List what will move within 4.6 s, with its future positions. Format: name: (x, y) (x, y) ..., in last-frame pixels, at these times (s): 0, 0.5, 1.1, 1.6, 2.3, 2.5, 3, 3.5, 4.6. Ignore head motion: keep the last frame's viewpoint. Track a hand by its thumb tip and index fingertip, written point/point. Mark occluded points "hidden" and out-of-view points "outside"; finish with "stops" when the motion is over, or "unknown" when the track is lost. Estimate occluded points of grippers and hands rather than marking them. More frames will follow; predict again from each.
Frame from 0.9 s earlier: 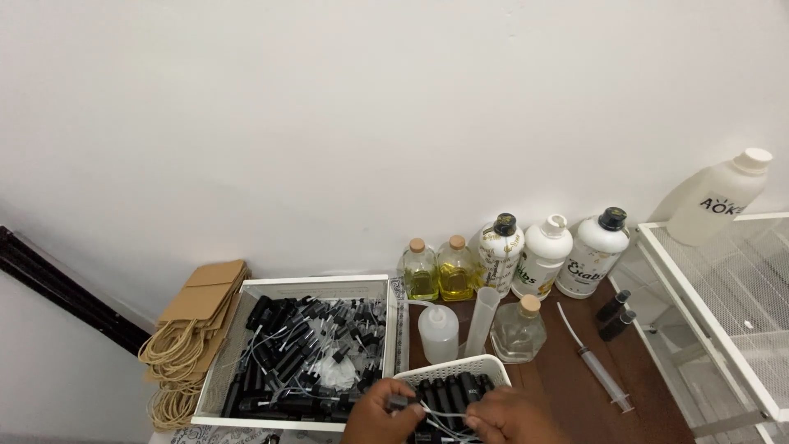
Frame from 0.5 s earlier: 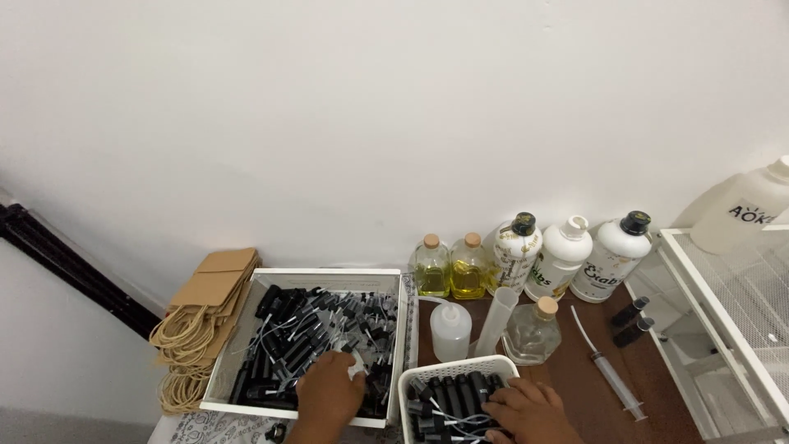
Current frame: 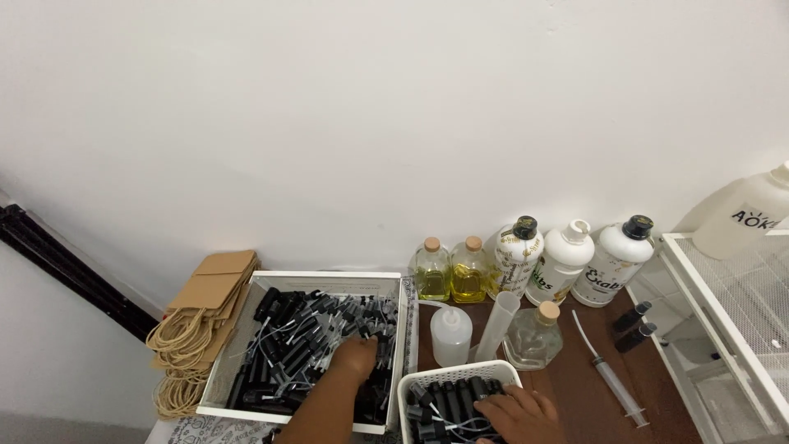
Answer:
black spray pump with dip tube: hidden (342, 334) (426, 427) (427, 412) (421, 413) (421, 413) hidden hidden hidden
black spray pump with dip tube: hidden hidden hidden hidden hidden hidden (444, 398) (452, 428) (431, 423)
left hand: (373, 336)/(358, 338) (350, 331)/(351, 339) (462, 427)/(446, 433) (446, 428)/(434, 401) (340, 352)/(331, 338) (328, 358)/(331, 353) (450, 399)/(417, 412) (458, 427)/(458, 406) (426, 433)/(428, 420)
right hand: (471, 436)/(473, 404) (476, 436)/(475, 402) (471, 443)/outside (500, 423)/(491, 424) (475, 423)/(481, 406) (485, 415)/(482, 406) (474, 404)/(444, 412) (466, 430)/(459, 436) (484, 429)/(485, 431)

